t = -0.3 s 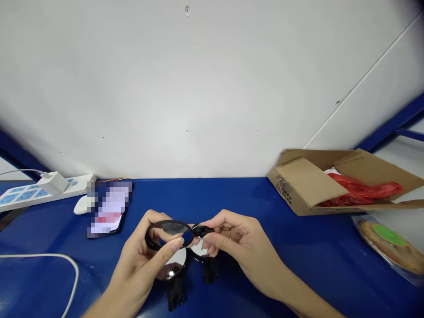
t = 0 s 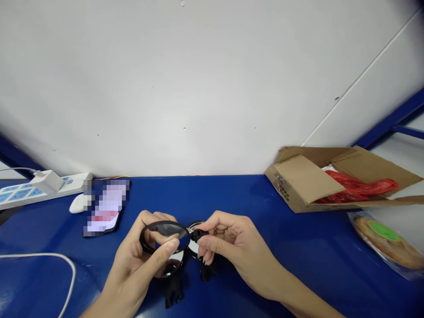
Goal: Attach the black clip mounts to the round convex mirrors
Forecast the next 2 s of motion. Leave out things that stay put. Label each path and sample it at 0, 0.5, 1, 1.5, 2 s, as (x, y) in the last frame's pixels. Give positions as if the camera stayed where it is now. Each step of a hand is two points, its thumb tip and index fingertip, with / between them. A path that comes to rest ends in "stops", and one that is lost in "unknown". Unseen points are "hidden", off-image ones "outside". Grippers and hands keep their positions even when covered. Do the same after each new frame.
round black-rimmed convex mirror: (165, 238) (171, 235) (173, 234) (175, 235) (204, 220)
black clip mount: (198, 235) (203, 233) (203, 238) (205, 240) (223, 234)
left hand: (181, 234)/(169, 242) (183, 228)/(176, 230) (186, 227)/(181, 235) (186, 228)/(182, 234) (170, 214)/(170, 213)
right hand: (197, 239)/(198, 238) (196, 240)/(192, 232) (200, 242)/(195, 235) (202, 244)/(197, 237) (221, 231)/(229, 238)

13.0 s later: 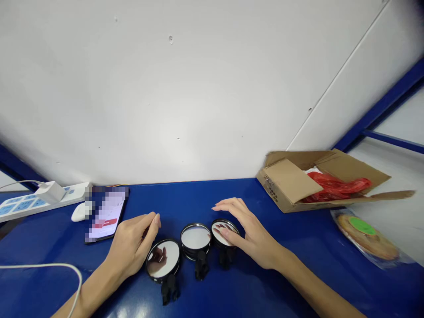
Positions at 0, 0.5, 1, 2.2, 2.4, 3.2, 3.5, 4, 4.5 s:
round black-rimmed convex mirror: (196, 236) (196, 236) (196, 237) (178, 270) (184, 259) (173, 258) (172, 262) (170, 263) (157, 218)
black clip mount: (201, 257) (201, 257) (201, 257) (207, 265) (210, 254) hidden hidden (199, 277) (231, 219)
left hand: (158, 220)/(158, 234) (164, 220)/(164, 236) (166, 219)/(165, 235) (184, 266)/(190, 228) (188, 272)/(194, 264) (189, 269)/(186, 265) (190, 270)/(189, 270) (183, 271)/(180, 278) (170, 218)/(160, 205)
right hand: (222, 228)/(214, 214) (220, 260)/(208, 221) (201, 259)/(202, 247) (215, 259)/(201, 280) (216, 264)/(206, 265) (203, 258)/(194, 251) (200, 265)/(196, 264) (196, 275)/(196, 264) (228, 217)/(222, 213)

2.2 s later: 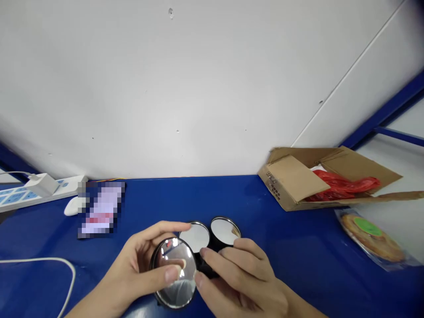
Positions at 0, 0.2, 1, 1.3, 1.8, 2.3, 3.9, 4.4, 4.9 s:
round black-rimmed convex mirror: (174, 272) (181, 260) (169, 259) (168, 263) (165, 264) (153, 215) (175, 191) stops
black clip mount: (205, 267) (209, 255) hidden hidden (197, 280) (232, 219) (230, 215) (232, 216) (231, 211)
left hand: (181, 268)/(188, 227) (185, 276)/(191, 265) (185, 272)/(182, 267) (187, 272)/(185, 271) (179, 273)/(175, 280) (167, 216)/(156, 202) unknown
right hand: (214, 261)/(199, 283) (215, 267)/(205, 268) (201, 260)/(192, 252) (198, 267)/(193, 265) (193, 278)/(193, 266) (229, 216)/(222, 211) (224, 212)/(221, 211) (225, 214)/(220, 214) (225, 210)/(222, 213)

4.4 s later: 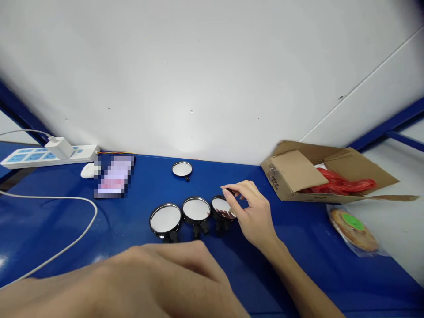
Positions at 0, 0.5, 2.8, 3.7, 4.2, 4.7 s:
black clip mount: (234, 193) (233, 189) hidden (201, 188) stops
right hand: (227, 190)/(223, 191) (228, 187)/(224, 190) (201, 186)/(206, 189) (198, 245)/(192, 202) (200, 239)/(195, 203) (194, 243)/(199, 190)

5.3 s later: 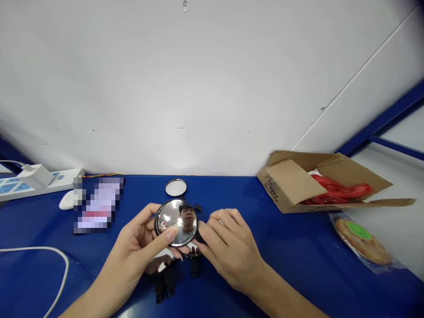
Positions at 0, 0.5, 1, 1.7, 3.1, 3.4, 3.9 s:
round black-rimmed convex mirror: (176, 223) (167, 265) (154, 212) (156, 207) (201, 184) stops
black clip mount: (200, 237) (194, 262) (224, 200) (204, 207) stops
left hand: (182, 227)/(178, 224) (181, 269)/(181, 263) (168, 208)/(164, 207) (164, 200)/(164, 205) (161, 202)/(153, 225) (159, 201)/(156, 218) (159, 202)/(158, 210)
right hand: (197, 233)/(197, 231) (182, 313)/(197, 300) (218, 200)/(211, 196) (214, 201)/(208, 199) (203, 192)/(212, 202) (197, 192)/(211, 202) (205, 188)/(200, 180)

